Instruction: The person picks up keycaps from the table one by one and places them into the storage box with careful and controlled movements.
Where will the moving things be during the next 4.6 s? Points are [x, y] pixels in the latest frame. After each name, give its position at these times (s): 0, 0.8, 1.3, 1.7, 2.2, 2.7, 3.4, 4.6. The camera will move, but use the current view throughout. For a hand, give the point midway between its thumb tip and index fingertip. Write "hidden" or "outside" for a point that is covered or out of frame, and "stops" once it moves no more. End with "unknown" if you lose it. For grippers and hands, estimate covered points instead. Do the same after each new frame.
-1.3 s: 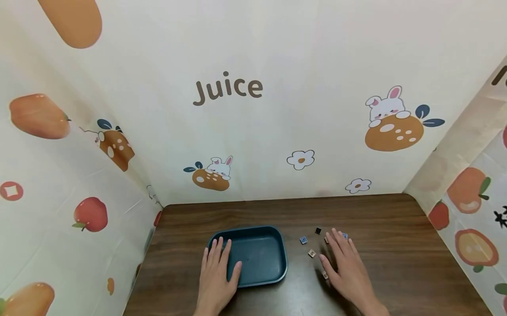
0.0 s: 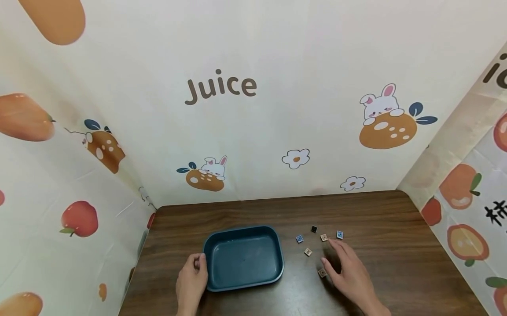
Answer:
right hand: [328, 252] [322, 268] [323, 274] [323, 277] [324, 279] [323, 277] [324, 278] [322, 268]

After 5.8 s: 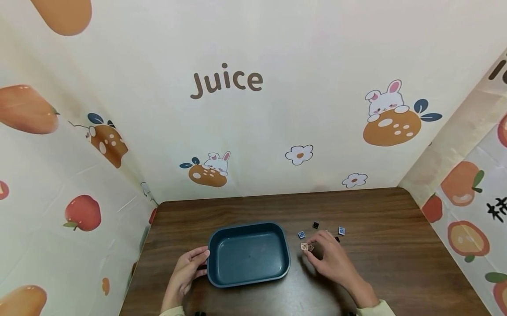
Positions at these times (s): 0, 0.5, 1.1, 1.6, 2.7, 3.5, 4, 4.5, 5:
beige keycap: [304, 247] [301, 246] [296, 247] [288, 246] [278, 248] [270, 251] [275, 243] stops
right hand: [307, 251] [303, 251] [299, 252] [291, 250] [280, 253] [271, 256] [277, 250] [298, 240] [306, 245]

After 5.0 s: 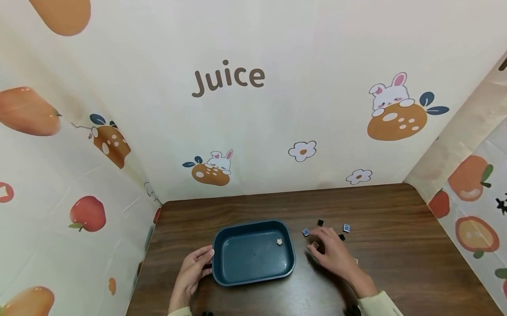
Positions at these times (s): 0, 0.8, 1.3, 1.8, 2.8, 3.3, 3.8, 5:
beige keycap: [314, 245] [314, 244] [313, 245] [314, 244] [314, 242] [312, 238] [309, 235] [299, 231]
right hand: [310, 243] [314, 247] [315, 247] [316, 250] [315, 247] [313, 242] [311, 240] [300, 235]

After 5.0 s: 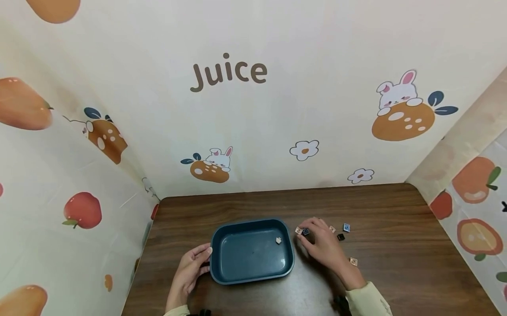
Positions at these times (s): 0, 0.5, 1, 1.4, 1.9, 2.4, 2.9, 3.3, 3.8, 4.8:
beige keycap: [299, 231] [296, 231] [295, 230] [292, 230] [286, 233] [282, 234] [279, 235] [275, 237] [267, 239] [268, 243]
right hand: [299, 235] [296, 235] [295, 235] [293, 234] [286, 237] [283, 239] [279, 241] [274, 243] [267, 245] [265, 246]

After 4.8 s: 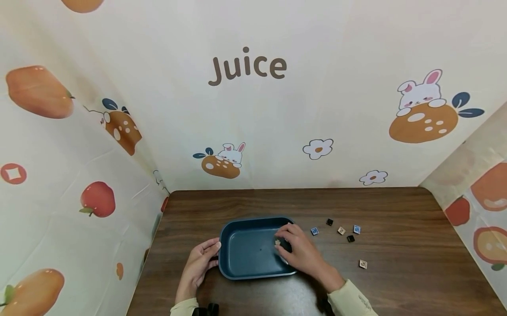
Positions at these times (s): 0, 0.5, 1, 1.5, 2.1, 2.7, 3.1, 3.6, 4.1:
right hand: [275, 244] [289, 235] [296, 232] [298, 231] [304, 230] [308, 231] stops

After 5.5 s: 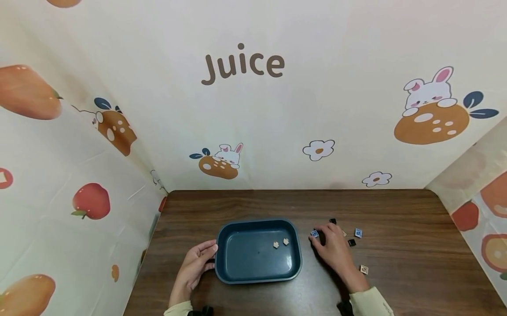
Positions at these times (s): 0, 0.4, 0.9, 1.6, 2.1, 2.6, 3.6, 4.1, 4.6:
blue keycap: [314, 233] [315, 234] [314, 235] [314, 236] [315, 236] [314, 236] [305, 230] [292, 232] [282, 238]
right hand: [315, 235] [316, 237] [316, 239] [317, 240] [317, 241] [316, 241] [306, 236] [293, 238] [283, 242]

